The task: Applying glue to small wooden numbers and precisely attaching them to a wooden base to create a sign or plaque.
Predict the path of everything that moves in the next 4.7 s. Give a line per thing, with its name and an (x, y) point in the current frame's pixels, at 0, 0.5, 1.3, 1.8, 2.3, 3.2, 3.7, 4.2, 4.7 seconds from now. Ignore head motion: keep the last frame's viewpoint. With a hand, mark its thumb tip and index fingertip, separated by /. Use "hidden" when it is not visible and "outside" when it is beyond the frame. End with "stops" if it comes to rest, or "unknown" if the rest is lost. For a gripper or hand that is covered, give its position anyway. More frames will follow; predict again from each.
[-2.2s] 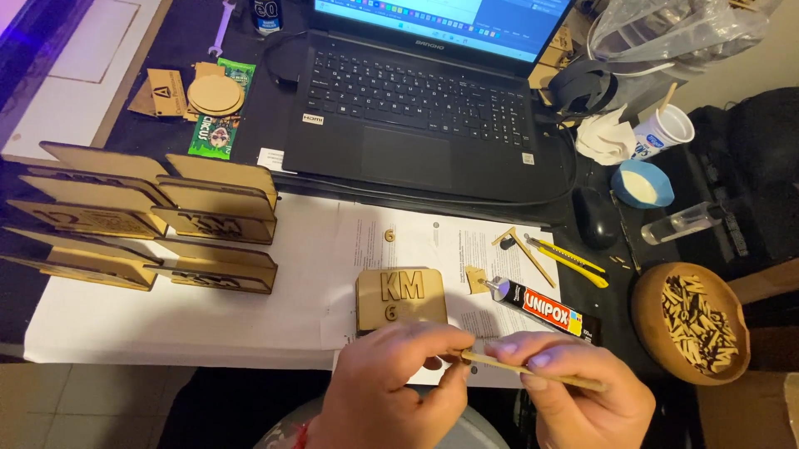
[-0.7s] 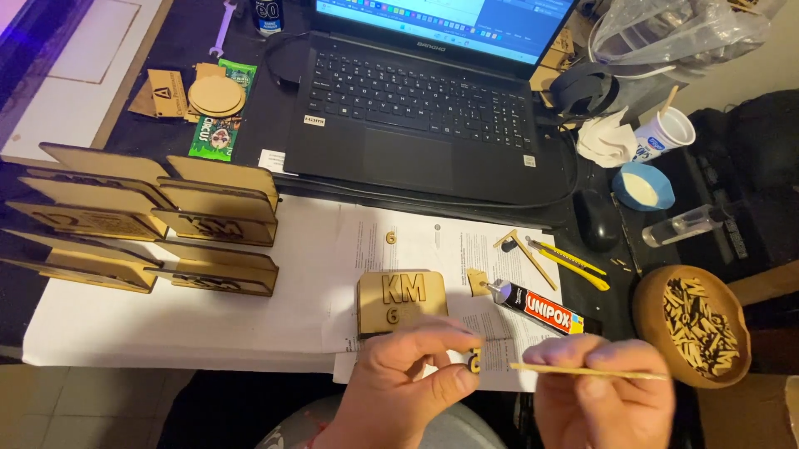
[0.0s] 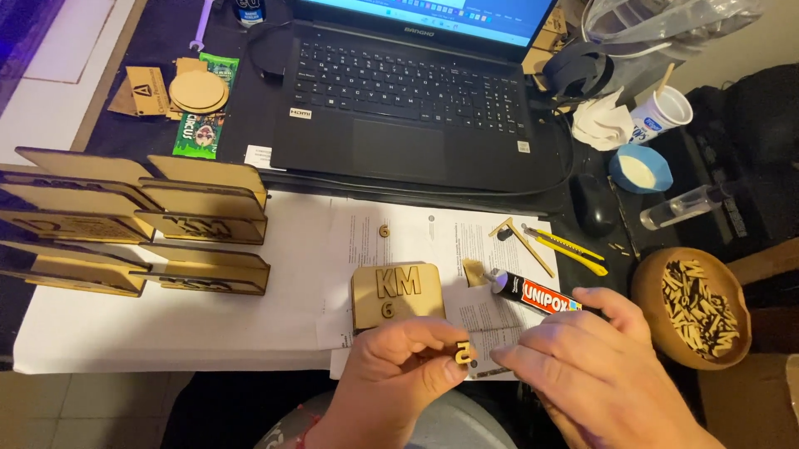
thin wooden glue stick: (524, 362) (487, 363) (487, 372) (487, 365) (486, 372) (486, 371) (492, 378) (533, 332) (464, 310)
small wooden number 5: (462, 353) (466, 357) (467, 359) (466, 357) (466, 361) (464, 365) (464, 367) (381, 313) (401, 309)
left hand: (463, 371)/(465, 340) (463, 374)/(468, 347) (462, 374)/(468, 347) (462, 374)/(467, 345) (462, 377)/(467, 350) (461, 379)/(468, 350) (458, 382)/(467, 355) (373, 328)/(379, 298) (395, 317)/(383, 328)
right hand: (536, 383)/(502, 358) (526, 370)/(494, 352) (526, 384)/(496, 365) (524, 380)/(496, 358) (518, 386)/(490, 367) (514, 381)/(491, 371) (520, 387)/(491, 372) (556, 349)/(535, 329) (475, 322)/(459, 313)

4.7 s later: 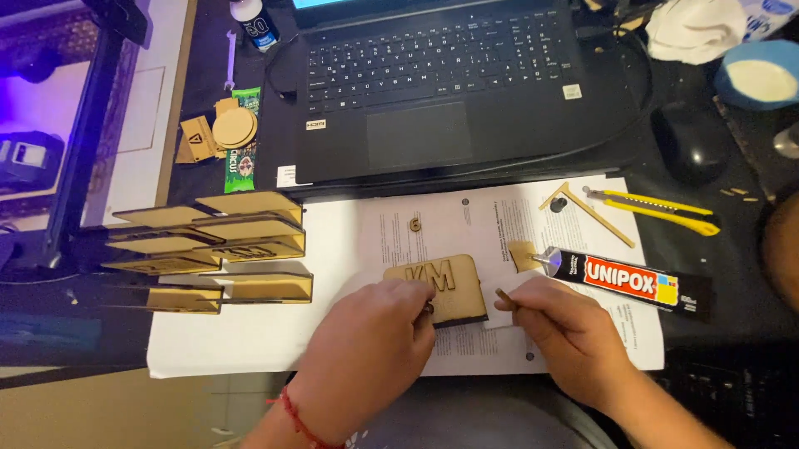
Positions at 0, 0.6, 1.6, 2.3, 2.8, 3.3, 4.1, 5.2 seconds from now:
left hand: (422, 317)/(411, 329) (428, 307)/(422, 302) (434, 309)/(434, 307) (414, 321)/(416, 297) (412, 309)/(417, 297) (405, 309)/(420, 292) (415, 307)/(418, 292) (428, 317)/(435, 308)
right hand: (521, 312)/(502, 303) (532, 316)/(510, 311) (534, 327)/(516, 337) (469, 356)/(460, 351) (465, 344)/(458, 344) (471, 350)/(449, 324) (466, 340)/(461, 347) (560, 321)/(595, 343)

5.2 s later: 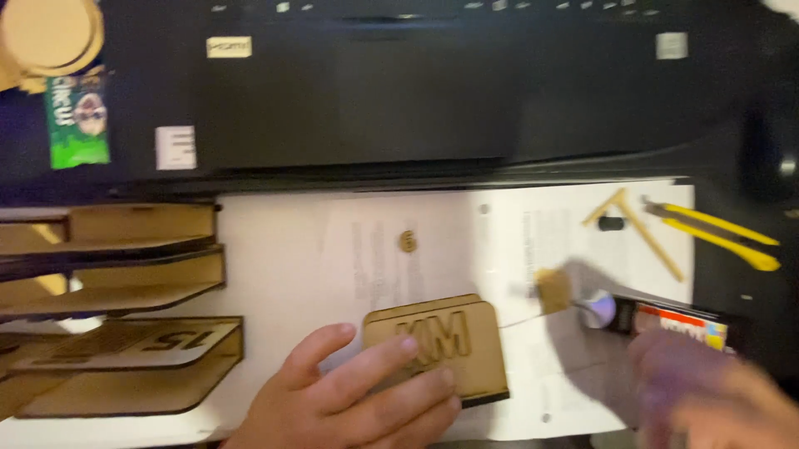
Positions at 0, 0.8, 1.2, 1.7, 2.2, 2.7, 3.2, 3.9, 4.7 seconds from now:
thin wooden glue stick: hidden (609, 273) (581, 283) (587, 291) (612, 298) (572, 281) (771, 289) hidden hidden
small wooden number 6: (407, 241) (409, 238) (411, 242) (406, 290) (426, 329) (404, 349) (419, 384) (469, 378) (445, 388)
left hand: (437, 404)/(453, 404) (407, 258)/(417, 244) (407, 268)/(414, 245) (402, 327)/(413, 285) (419, 369)/(432, 326) (397, 393)/(407, 352) (414, 422)/(429, 391) (465, 432)/(482, 382) (450, 443)/(452, 391)
right hand: outside (661, 270)/(625, 268) (627, 282)/(596, 277) (622, 289)/(601, 288) (655, 304)/(628, 294) (622, 284)/(590, 278) (782, 312)/(759, 277) unknown

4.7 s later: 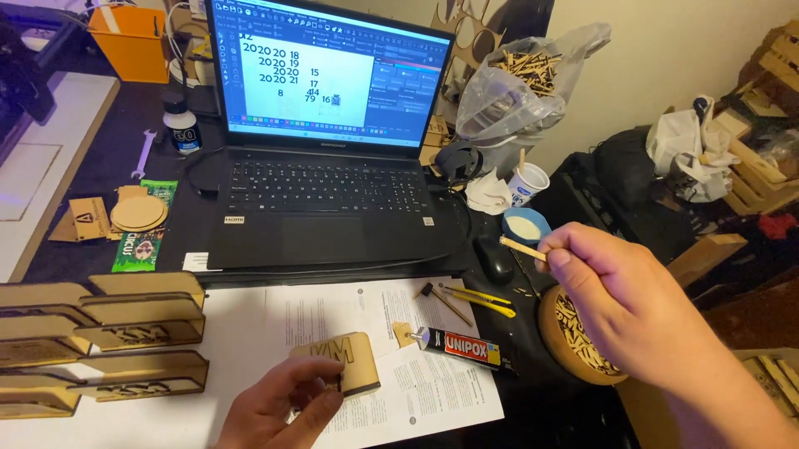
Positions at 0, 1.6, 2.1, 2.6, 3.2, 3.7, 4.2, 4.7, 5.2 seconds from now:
thin wooden glue stick: (524, 249) (505, 261) (497, 276) (501, 339) (449, 391) (449, 393) (452, 392) (448, 412) (452, 409)
small wooden number 6: (338, 382) hidden hidden (380, 372) (417, 386) (416, 394) (420, 397) (424, 401) (422, 405)
right hand: (552, 255)/(549, 283) (490, 269)/(489, 288) (506, 287)/(503, 305) (506, 363)/(491, 342) (468, 404)/(450, 383) (467, 406)/(450, 382) (468, 406)/(450, 384) (463, 419)/(447, 398) (467, 418)/(450, 397)

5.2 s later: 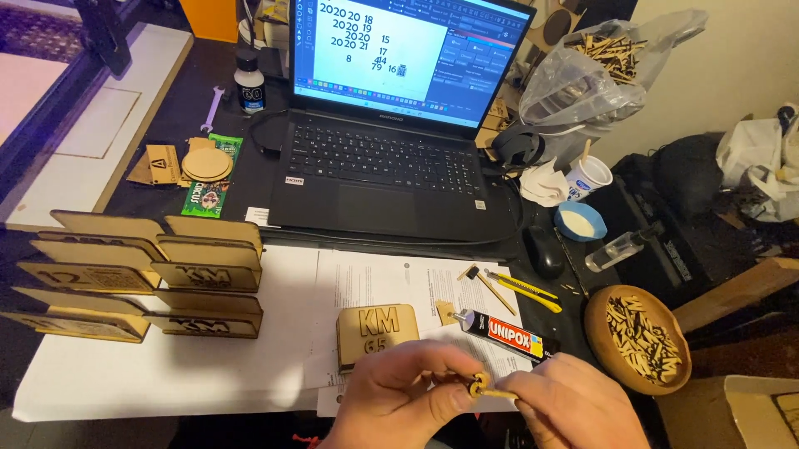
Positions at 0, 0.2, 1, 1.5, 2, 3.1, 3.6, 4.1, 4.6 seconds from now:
thin wooden glue stick: (501, 394) (501, 382) (496, 386) (494, 391) (492, 387) (446, 356) (446, 362) (423, 374) hidden
small wooden number 6: (477, 385) (477, 389) (476, 394) (477, 399) (471, 392) (396, 341) (396, 339) (396, 334) (389, 346)
left hand: (477, 393)/(479, 372) (474, 394)/(476, 368) (474, 402)/(468, 373) (475, 409)/(471, 382) (471, 401)/(465, 374) (400, 345)/(399, 336) (401, 340)/(399, 335) (397, 337)/(396, 331) (393, 347)/(389, 325)
right hand: (518, 406)/(498, 382) (522, 396)/(498, 378) (517, 403)/(497, 385) (516, 404)/(499, 387) (509, 398)/(491, 378) (452, 366)/(446, 353) (452, 373)/(446, 359) (426, 370)/(425, 375) (426, 377)/(429, 382)

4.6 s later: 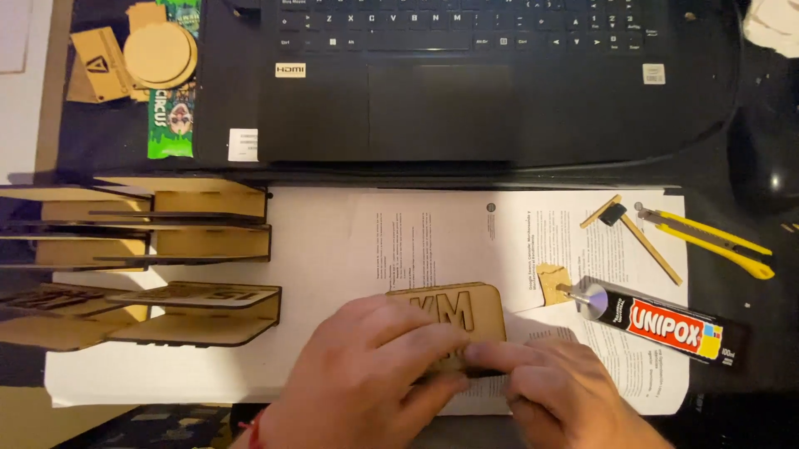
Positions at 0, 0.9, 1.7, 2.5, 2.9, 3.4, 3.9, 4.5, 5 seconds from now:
left hand: (464, 380)/(459, 343) (463, 378)/(461, 340) (465, 372)/(460, 339) (465, 370)/(463, 337) (423, 349)/(431, 347) (457, 346)/(456, 333) (461, 355)/(457, 333) (455, 345)/(454, 333) (453, 360)/(461, 344)
right hand: (516, 390)/(520, 400) (506, 379)/(478, 362) (498, 391)/(477, 363) (512, 383)/(484, 371) (498, 387)/(475, 372) (499, 379)/(471, 362) (499, 390)/(474, 361) (511, 352)/(486, 351) (514, 371)/(482, 352)

